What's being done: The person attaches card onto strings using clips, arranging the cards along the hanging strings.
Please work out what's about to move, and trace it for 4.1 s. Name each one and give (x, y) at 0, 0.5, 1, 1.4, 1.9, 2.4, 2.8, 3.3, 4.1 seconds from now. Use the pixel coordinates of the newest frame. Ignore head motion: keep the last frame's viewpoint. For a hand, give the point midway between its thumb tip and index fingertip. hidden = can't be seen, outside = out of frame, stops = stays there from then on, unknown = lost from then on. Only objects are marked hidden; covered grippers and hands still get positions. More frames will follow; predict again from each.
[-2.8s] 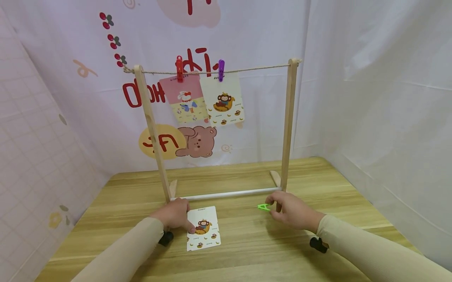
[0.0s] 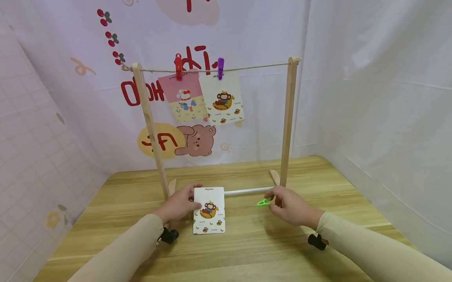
white monkey and banana card: (209, 210) (215, 196) (221, 185) (226, 173) (231, 160) (237, 148) (241, 139) (247, 123) (252, 96)
green plastic clip: (265, 202) (263, 190) (265, 177) (265, 164) (267, 151) (267, 141) (270, 130) (273, 111) (274, 76)
left hand: (203, 196) (208, 184) (212, 180) (217, 170) (224, 159) (229, 147) (234, 138) (239, 121) (244, 93)
right hand: (268, 204) (268, 193) (270, 179) (271, 166) (272, 153) (273, 143) (277, 132) (281, 111) (282, 72)

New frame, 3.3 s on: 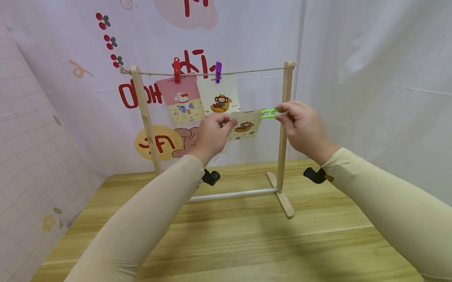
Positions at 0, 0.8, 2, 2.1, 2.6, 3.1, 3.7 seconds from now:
white monkey and banana card: (244, 125) (249, 99) (249, 94) (248, 95) (249, 96) (248, 97) hidden
green plastic clip: (269, 114) (270, 79) (259, 73) (259, 75) (259, 77) (259, 79) hidden
left hand: (236, 124) (241, 96) (243, 89) stops
right hand: (277, 114) (278, 76) (264, 70) (264, 71) (264, 73) (263, 75) unknown

